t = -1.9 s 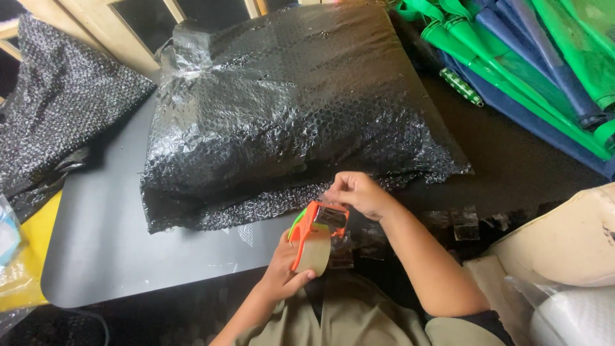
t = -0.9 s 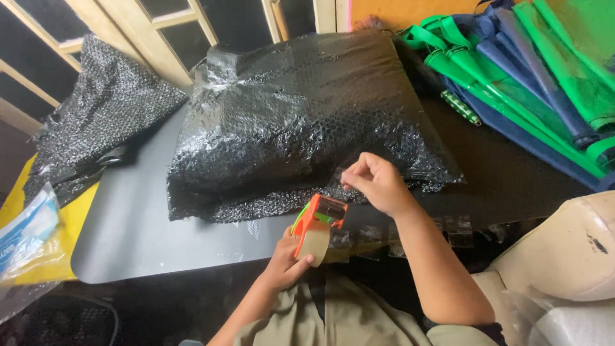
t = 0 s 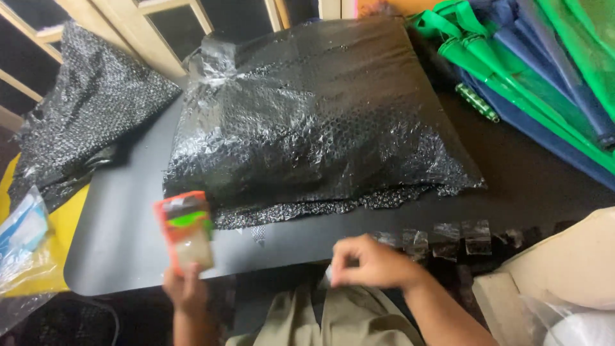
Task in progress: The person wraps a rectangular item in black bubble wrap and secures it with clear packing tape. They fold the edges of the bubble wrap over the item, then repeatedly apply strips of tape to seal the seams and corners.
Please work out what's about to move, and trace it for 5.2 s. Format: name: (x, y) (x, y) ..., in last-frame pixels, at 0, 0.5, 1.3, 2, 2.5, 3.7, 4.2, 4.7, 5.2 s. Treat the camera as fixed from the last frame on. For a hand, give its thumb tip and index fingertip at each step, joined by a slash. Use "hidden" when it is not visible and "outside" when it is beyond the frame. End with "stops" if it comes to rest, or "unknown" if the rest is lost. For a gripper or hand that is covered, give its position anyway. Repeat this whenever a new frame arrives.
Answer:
orange tape dispenser with tape roll: (187, 234) (139, 229) stops
clear tape strip: (328, 276) (320, 254) (324, 252) stops
left hand: (193, 263)/(192, 252) (170, 237)/(142, 248) (316, 260)/(315, 257) (313, 275)/(312, 244) (290, 227)/(279, 199) (281, 224)/(277, 201) (281, 223)/(277, 201) (281, 224)/(278, 204) (296, 205)/(300, 183)
right hand: (330, 282)/(338, 278) (321, 253)/(330, 248) (323, 250)/(331, 236) (345, 231)/(349, 218) (350, 224)/(354, 215) (350, 224)/(354, 217) (338, 218)/(338, 203) (325, 215)/(325, 181) (335, 182)/(334, 186)

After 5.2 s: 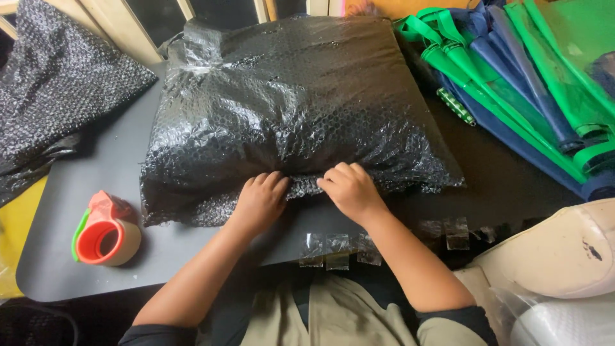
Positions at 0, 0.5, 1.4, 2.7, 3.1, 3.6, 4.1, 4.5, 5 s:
black bubble-wrapped package: (293, 117) (291, 106) (295, 111) (288, 105) (283, 105) (288, 106) (301, 112) (305, 110) (299, 110)
clear tape strip: (456, 234) (456, 234) (456, 234) (298, 160) (292, 159) (326, 162) stops
left hand: (283, 203)/(287, 181) (295, 199)/(300, 188) (293, 192)/(296, 169) (284, 193)/(288, 172) (286, 192)/(289, 164) (157, 161)/(126, 141) (195, 187)/(182, 179) (195, 236)/(189, 228) (248, 246)/(228, 205)
right hand: (324, 181)/(322, 185) (323, 158)/(331, 144) (483, 237)/(483, 239) (304, 165)/(310, 162) (294, 173)/(301, 174) (298, 181)/(292, 154) (262, 234)/(242, 216) (250, 209)/(257, 219) (240, 221)/(252, 228)

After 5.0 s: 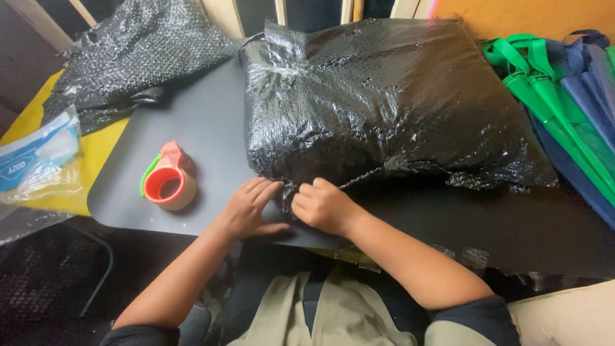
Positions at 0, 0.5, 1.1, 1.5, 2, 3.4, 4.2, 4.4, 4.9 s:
black bubble-wrapped package: (384, 108) (389, 105) (399, 116) (376, 114) (375, 114) (372, 106) (366, 106) stops
clear tape strip: (474, 259) (474, 259) (474, 259) (474, 259) (478, 271) (275, 151) hidden hidden hidden
left hand: (291, 226)/(282, 183) (289, 205)/(266, 175) (268, 174)/(274, 173) (261, 172)/(265, 167) (264, 174)/(264, 169) (260, 172)/(262, 166) (271, 172)/(265, 155) (283, 154)/(283, 132) (300, 161)/(306, 134)
right hand: (294, 200)/(302, 210) (288, 166)/(290, 164) (293, 179)/(301, 179) (518, 275)/(525, 274) (481, 278)/(487, 278) (284, 162)/(275, 155) (448, 186)/(447, 171) (544, 201)/(557, 191) (489, 213)/(523, 211)

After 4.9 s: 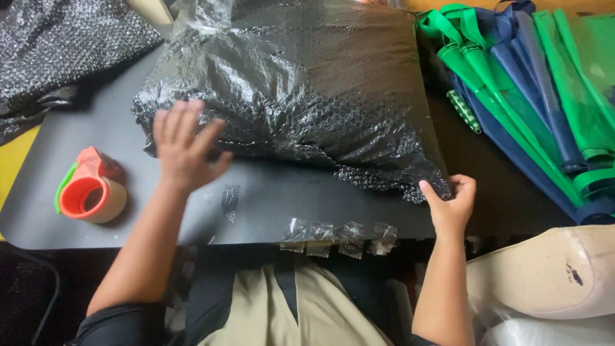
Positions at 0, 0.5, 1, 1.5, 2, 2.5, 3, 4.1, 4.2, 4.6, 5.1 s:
black bubble-wrapped package: (298, 91) (296, 85) (300, 79) (299, 77) (297, 80) (293, 86) (290, 91) (293, 82) (292, 83) (291, 84) (296, 81)
clear tape strip: (382, 238) (382, 238) (382, 238) (382, 238) (382, 238) (382, 238) (384, 242) (395, 157) (393, 158) (397, 158) (401, 149)
left hand: (227, 151)/(224, 121) (391, 177)/(397, 172) (390, 174)/(391, 172) (390, 168)/(392, 164) (398, 200)/(398, 197) (379, 175)/(395, 167) (377, 173)/(397, 164) (379, 166)/(391, 160) (380, 169)/(389, 161) (382, 182)/(384, 179) (378, 171)/(391, 157)
right hand: (422, 184)/(452, 178) (416, 180)/(430, 178) (392, 185)/(402, 154) (403, 169)/(405, 168) (404, 162)/(423, 159) (412, 201)/(418, 196) (390, 248)/(390, 247) (398, 165)/(405, 160) (395, 165)/(404, 161) (400, 164)/(418, 168) (404, 160)/(401, 155)

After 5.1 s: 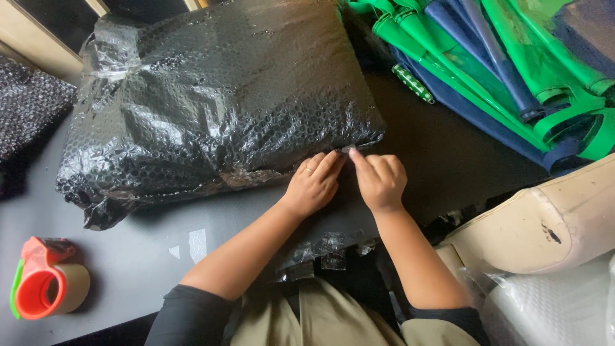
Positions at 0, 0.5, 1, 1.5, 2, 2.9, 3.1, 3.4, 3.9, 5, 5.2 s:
black bubble-wrapped package: (219, 108) (218, 108) (225, 103) (227, 107) (199, 112) (180, 156) (209, 146) (201, 130) (187, 141) (181, 150) (182, 151)
blue bag with strap handles: hidden hidden hidden hidden hidden (292, 70) (347, 102) (337, 173) (319, 178) (220, 279) (223, 276)
left hand: (335, 176)/(343, 159) (335, 177)/(343, 159) (336, 175)/(349, 151) (343, 196)/(343, 191) (286, 221)/(277, 207) (178, 301)/(124, 256) (131, 261)/(66, 232) (87, 197)/(34, 189) (212, 256)/(130, 245) (118, 254)/(56, 217) (117, 254)/(59, 217)
right hand: (357, 158)/(352, 155) (349, 152)/(357, 144) (353, 134)/(382, 123) (346, 164)/(377, 128) (325, 181)/(347, 138) (327, 144)/(339, 162) (328, 211)/(345, 228) (188, 260)/(216, 257) (343, 93)/(371, 83) (289, 73)/(301, 70) (292, 80)/(302, 78)

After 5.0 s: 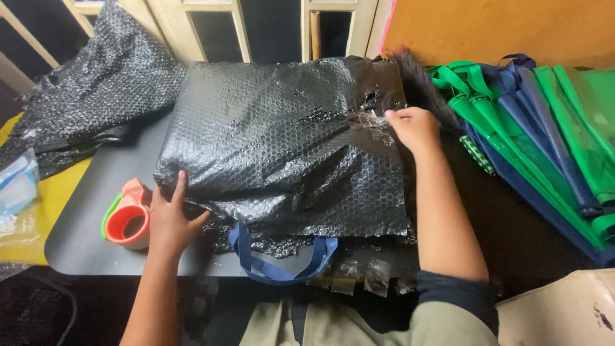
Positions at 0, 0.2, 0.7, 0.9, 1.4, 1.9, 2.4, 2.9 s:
blue bag with strap handles: (283, 264) (283, 264) (280, 262) (286, 263) (273, 238) hidden hidden hidden
left hand: (208, 216)/(183, 171) (208, 216)/(184, 171) (210, 221)/(182, 172) (233, 207)/(246, 192) (236, 223)/(246, 202) (228, 212)/(259, 180) (242, 230)/(268, 217) (263, 229)/(276, 214)
right hand: (386, 115)/(394, 115) (382, 121)/(389, 122) (377, 131)/(403, 123) (380, 128)/(392, 132) (310, 274)/(295, 243) (315, 242)/(324, 217) (347, 258)/(350, 209) (405, 228)/(405, 228)

